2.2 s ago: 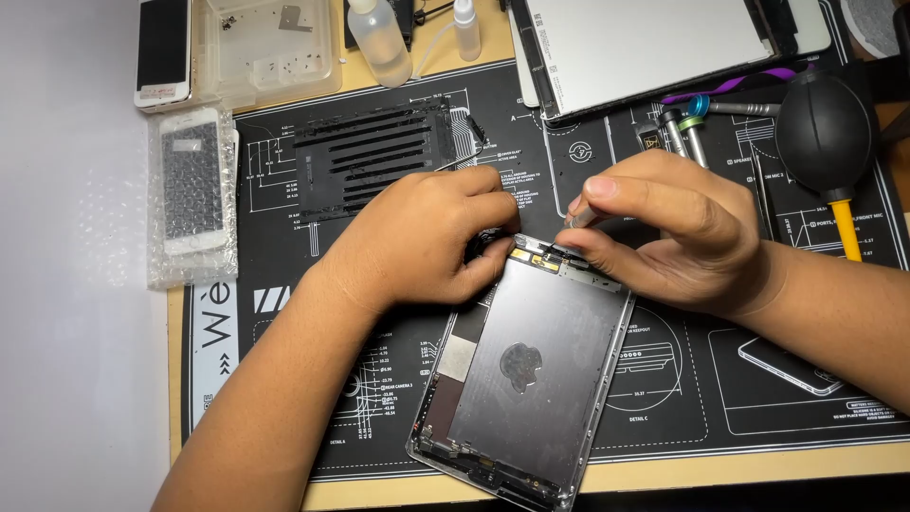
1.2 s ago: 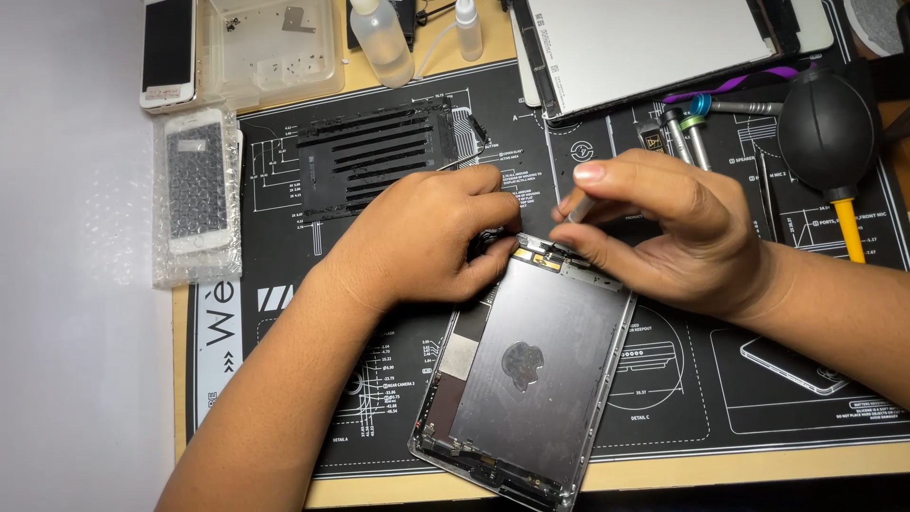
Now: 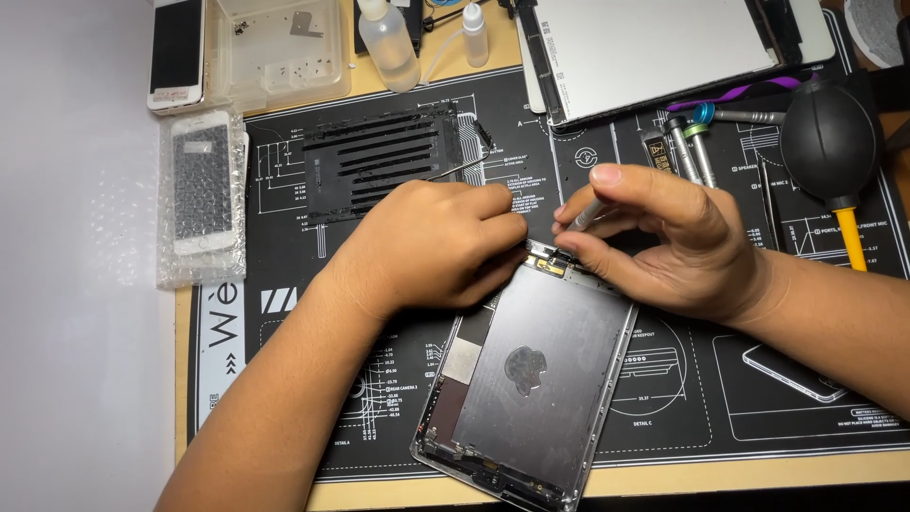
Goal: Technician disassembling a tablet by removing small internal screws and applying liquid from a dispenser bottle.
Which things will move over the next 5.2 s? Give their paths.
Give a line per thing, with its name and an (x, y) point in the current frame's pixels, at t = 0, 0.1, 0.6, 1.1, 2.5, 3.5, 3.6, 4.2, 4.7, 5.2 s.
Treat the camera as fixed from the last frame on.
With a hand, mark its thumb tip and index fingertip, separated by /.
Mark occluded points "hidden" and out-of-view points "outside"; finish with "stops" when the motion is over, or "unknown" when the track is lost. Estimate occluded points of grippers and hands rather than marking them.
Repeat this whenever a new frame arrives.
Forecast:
silver precision screwdriver with red cap: (587, 215) (587, 215) (592, 212) (597, 199) (598, 185) (598, 167) (599, 165) (602, 177) (600, 168) (602, 167)
left hand: (520, 246)/(493, 242) (517, 241)/(496, 244) (500, 237)/(495, 250) (520, 249)/(535, 247) (528, 259)/(540, 255) (525, 256)/(537, 255) (524, 255)/(540, 253) (518, 246)/(513, 252) (541, 239)/(528, 260) (560, 251)/(543, 246)
right hand: (564, 244)/(605, 180) (578, 240)/(607, 173) (569, 242)/(612, 176) (587, 232)/(617, 154) (577, 224)/(619, 127) (570, 209)/(615, 93) (570, 209)/(617, 96) (573, 218)/(621, 115) (574, 206)/(612, 93) (578, 194)/(615, 96)

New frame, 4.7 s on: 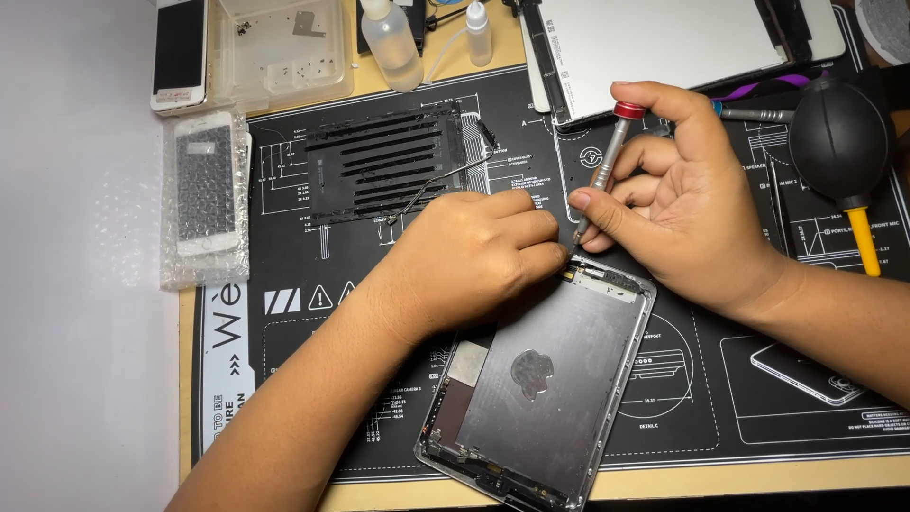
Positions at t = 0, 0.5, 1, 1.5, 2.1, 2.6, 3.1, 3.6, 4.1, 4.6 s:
left hand: (545, 240)/(532, 261) (565, 252)/(547, 247) (569, 249)/(550, 242) (568, 249)/(552, 240) (549, 267)/(543, 248) (562, 259)/(536, 259) (568, 254)/(545, 248) (567, 251)/(549, 244) (566, 253)/(549, 246) (567, 259)/(551, 246)
right hand: (579, 206)/(618, 92) (583, 195)/(621, 95) (587, 185)/(617, 90) (587, 183)/(616, 84) (592, 185)/(612, 88) (586, 189)/(609, 97) (585, 186)/(611, 97) (588, 186)/(607, 87) (588, 184)/(600, 86) (589, 187)/(609, 79)

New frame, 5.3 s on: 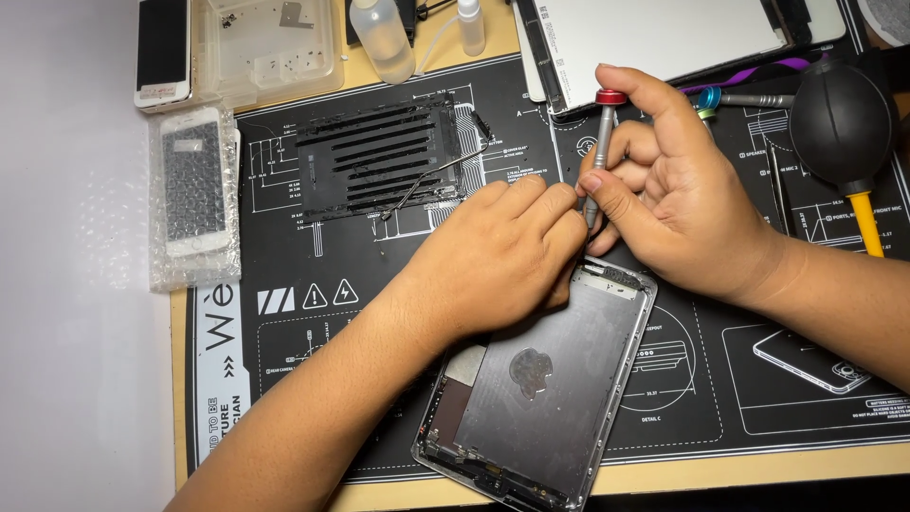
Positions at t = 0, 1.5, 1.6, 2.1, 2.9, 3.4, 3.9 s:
silver precision screwdriver with red cap: (600, 158) (640, 162) (640, 160) (642, 169) (608, 271) (622, 296) (615, 288)
left hand: (572, 272)/(563, 230) (573, 259)/(560, 241) (573, 257)/(556, 238) (555, 230)/(559, 219) (488, 185)/(510, 193) (504, 161)/(514, 169) (514, 161)/(511, 171)
right hand: (585, 183)/(604, 70) (636, 172)/(649, 85) (637, 172)/(644, 86) (635, 182)/(662, 98) (591, 260)/(573, 246) (606, 279)/(579, 257) (607, 276)/(565, 260)

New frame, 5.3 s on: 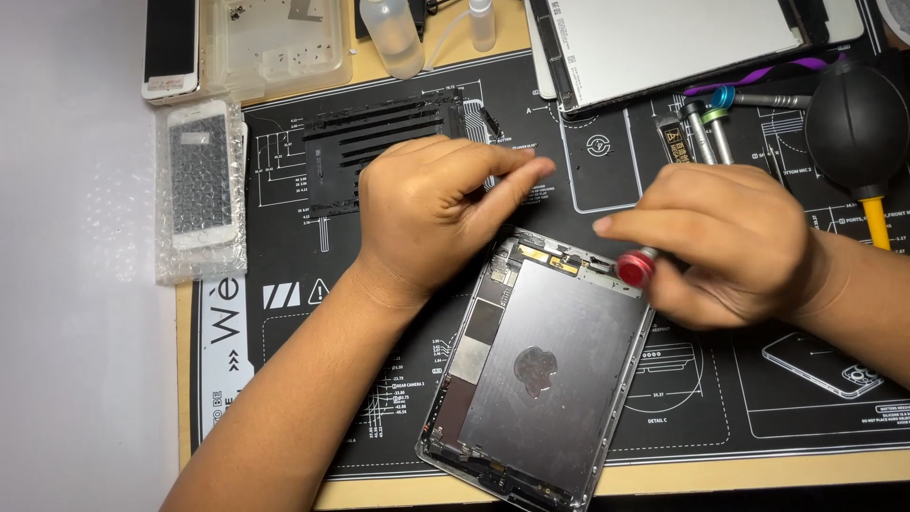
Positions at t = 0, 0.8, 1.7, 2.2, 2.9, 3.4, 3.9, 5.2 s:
silver precision screwdriver with red cap: (644, 260) (672, 265) (677, 288) (661, 282) (645, 356) (663, 237) (628, 242) (614, 211)
left hand: (543, 163)/(529, 171) (545, 205)/(568, 195) (551, 243)/(527, 233) stops
right hand: (632, 252)/(604, 223) (627, 275)/(667, 202) (616, 289)/(630, 272) (610, 285)/(614, 269) (597, 335)/(617, 324) (621, 266)/(711, 157) (601, 265)/(653, 221) (584, 240)/(630, 167)

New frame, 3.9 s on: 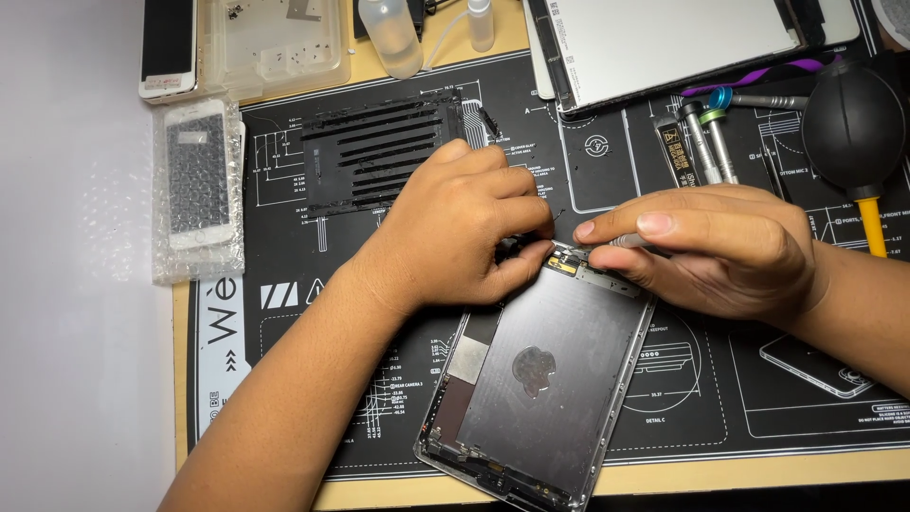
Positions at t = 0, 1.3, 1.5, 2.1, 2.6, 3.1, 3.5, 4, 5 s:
silver precision screwdriver with red cap: (626, 242) (612, 211) (610, 215) (623, 209) (675, 167) (641, 165) (612, 186) (612, 181) (633, 171)
left hand: (547, 239)/(523, 236) (549, 241)/(526, 232) (549, 243)/(524, 235) (549, 245)/(529, 233) (493, 144)/(498, 154) (487, 151)/(498, 145) (500, 169)/(509, 176) (506, 174)/(518, 180) (492, 170)/(492, 188)
right hand: (599, 265)/(651, 221) (582, 240)/(628, 167) (615, 229)/(631, 166) (615, 229)/(649, 156) (625, 169)/(657, 152) (603, 176)/(619, 154) (582, 199)/(593, 173) (585, 194)/(592, 168) (597, 176)/(615, 159)

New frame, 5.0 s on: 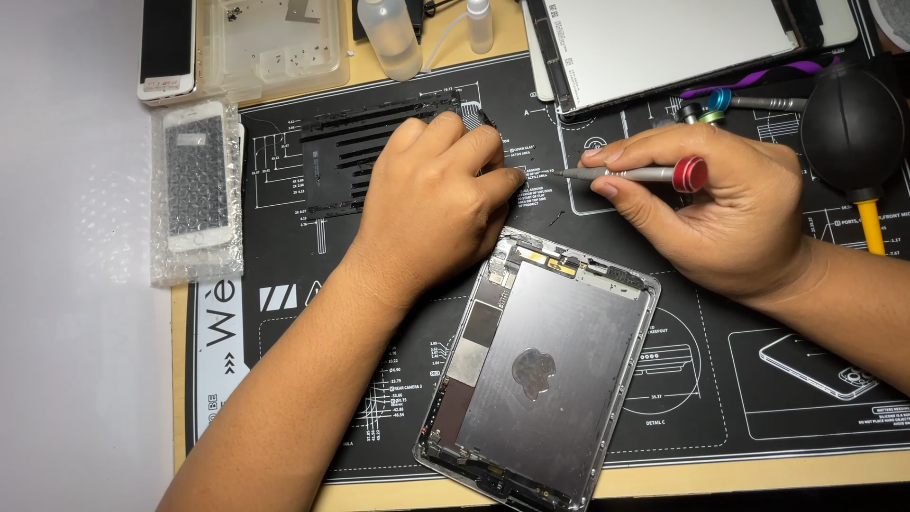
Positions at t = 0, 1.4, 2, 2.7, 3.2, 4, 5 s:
silver precision screwdriver with red cap: (631, 174) (635, 173) (644, 153) (615, 183) stops
left hand: (490, 172)/(490, 191) (493, 182)/(492, 179) (478, 161)/(477, 173) (490, 178)/(487, 182) (492, 175)/(487, 194) stops
right hand: (595, 179)/(613, 162) (598, 179)/(620, 161) (608, 153)/(618, 155) (579, 194)/(590, 179) (582, 186)/(593, 171) (579, 196)/(594, 182) (587, 188)/(597, 173)

